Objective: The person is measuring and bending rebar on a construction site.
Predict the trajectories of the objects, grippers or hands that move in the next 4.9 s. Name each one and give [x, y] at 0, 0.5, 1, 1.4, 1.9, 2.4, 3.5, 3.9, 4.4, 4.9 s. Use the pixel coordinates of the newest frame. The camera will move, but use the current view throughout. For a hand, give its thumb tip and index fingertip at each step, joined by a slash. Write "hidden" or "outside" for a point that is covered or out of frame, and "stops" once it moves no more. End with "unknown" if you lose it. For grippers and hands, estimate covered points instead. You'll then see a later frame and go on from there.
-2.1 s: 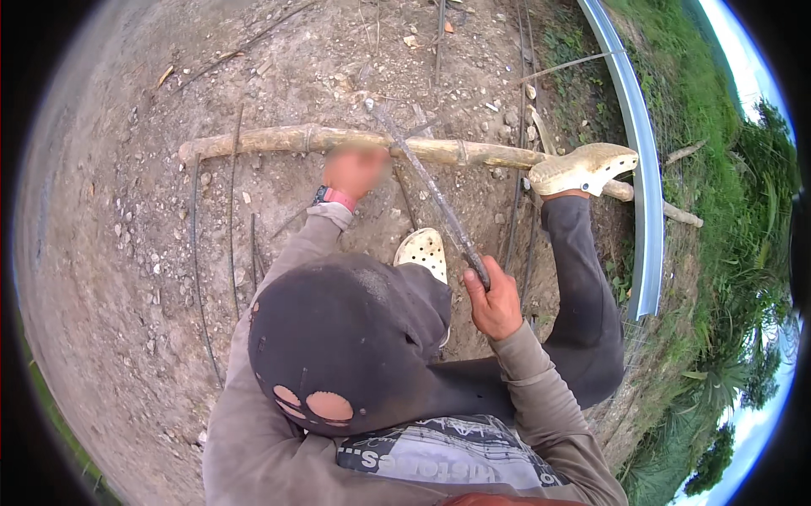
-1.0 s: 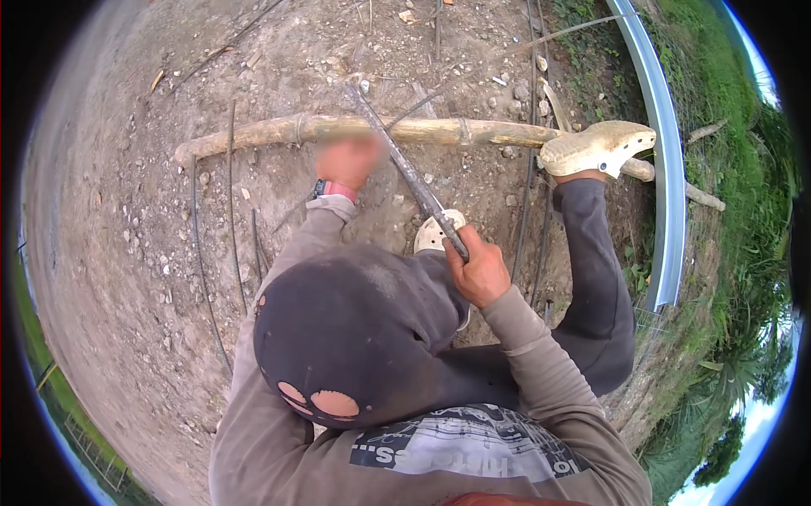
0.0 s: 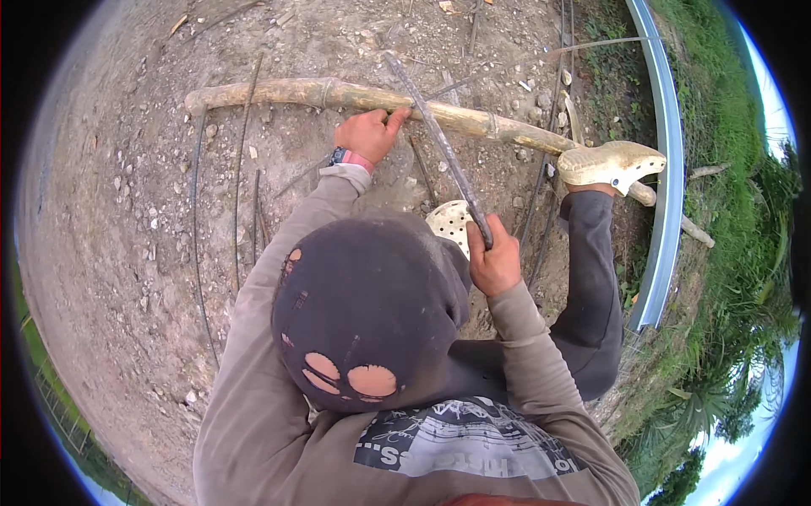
metal-frame hacksaw: [440, 142] [440, 141] [445, 143] [435, 105] [432, 105] [434, 107] [452, 159] [428, 110] stops
right hand: [468, 221]/[478, 222] [469, 220]/[478, 218] [470, 221]/[478, 225] [456, 178]/[467, 183] [457, 180]/[467, 186] [457, 183]/[467, 185] [479, 248]/[487, 249] [450, 180]/[462, 187] stops

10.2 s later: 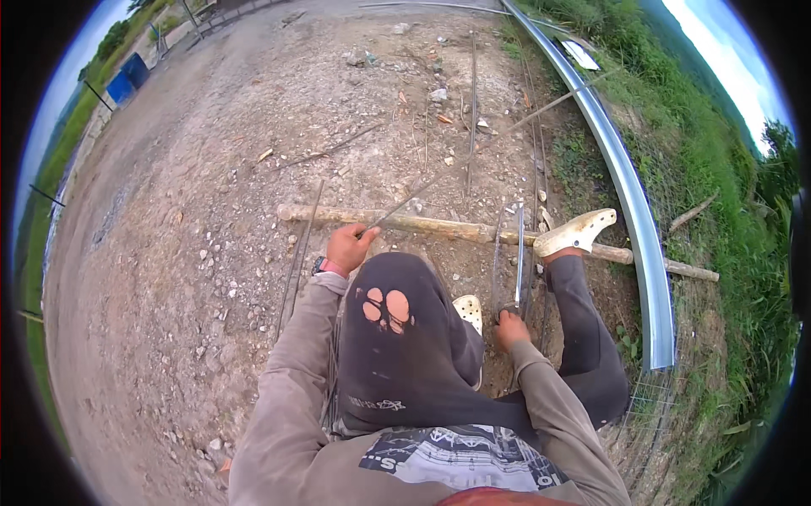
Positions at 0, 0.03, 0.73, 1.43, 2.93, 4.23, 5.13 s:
metal-frame hacksaw: [511, 263] [509, 262] [508, 311] stops
long thin rebar rod: [456, 164] [451, 158] [464, 184] [444, 265] [518, 137] [457, 296] [491, 272]
short thin rebar piece: hidden hidden hidden hidden [348, 189] [401, 250] [359, 261]
left hand: [377, 230]/[363, 238] [374, 229]/[361, 238] [299, 228]/[276, 239] [195, 227]/[175, 230] [375, 232]/[401, 225] [468, 310]/[469, 316] [443, 272]/[416, 264]
right hand: [494, 328]/[502, 317] [494, 324]/[502, 313] [660, 162]/[693, 101] [638, 298]/[653, 303] [555, 311]/[547, 310] [475, 335]/[475, 315] [483, 277]/[489, 262]

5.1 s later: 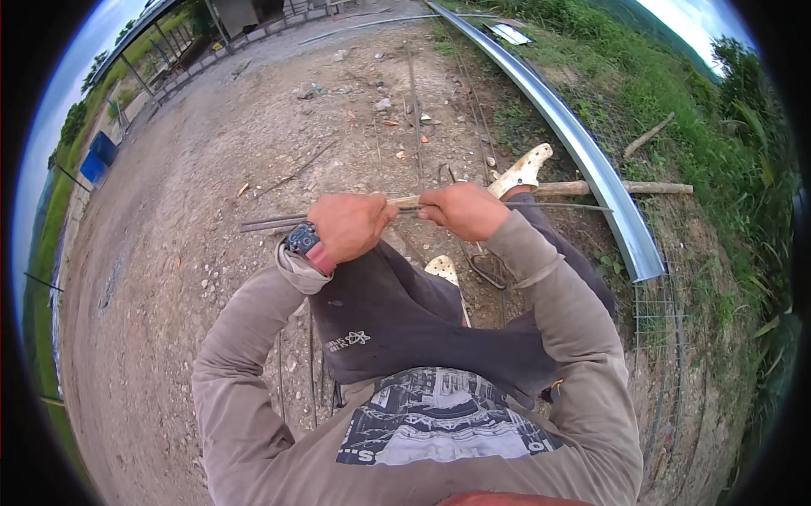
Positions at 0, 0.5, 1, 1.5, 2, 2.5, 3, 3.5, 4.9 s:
metal-frame hacksaw: [466, 243] [467, 223] [479, 236] [473, 233] [477, 229] [469, 221] [412, 215] [410, 222] [413, 224]
long thin rebar rod: [437, 206] [337, 148] [364, 194] [371, 209] [366, 219] [373, 222] [384, 211] [385, 209] [389, 205]
short thin rebar piece: [332, 219] [266, 196] [316, 238] [337, 249] [331, 261] [333, 263] [343, 251] [346, 241] [344, 241]
left hand: [397, 213]/[376, 214] [292, 178]/[280, 190] [330, 221]/[324, 231] [341, 242]/[336, 253] [344, 244]/[339, 255] [350, 243]/[347, 254] [361, 231]/[358, 243] stops
right hand: [432, 212]/[436, 201] [490, 259]/[492, 254] [502, 289]/[508, 276] [516, 256]/[530, 234] [492, 286]/[503, 268] [480, 280]/[491, 272] [448, 249]/[456, 255] [441, 254]/[448, 261] [442, 255]/[451, 268]

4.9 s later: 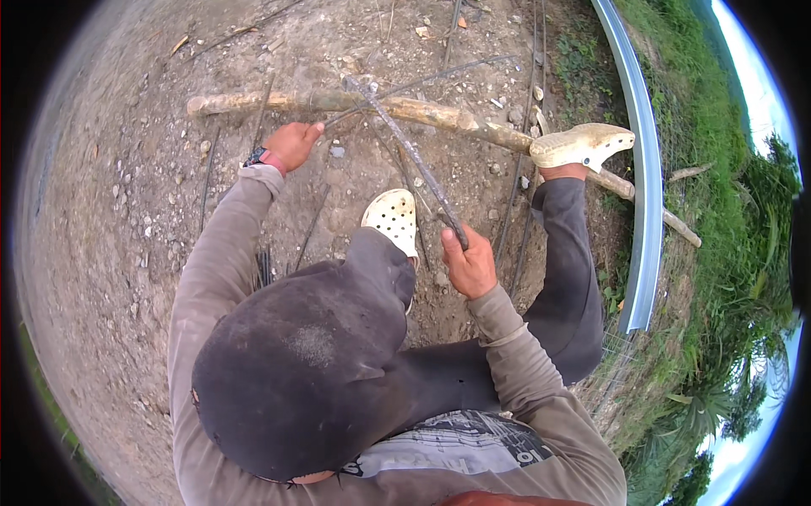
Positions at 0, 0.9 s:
metal-frame hacksaw: [413, 162] [394, 133]
right hand: [443, 230]/[447, 242] [426, 193]/[431, 200]

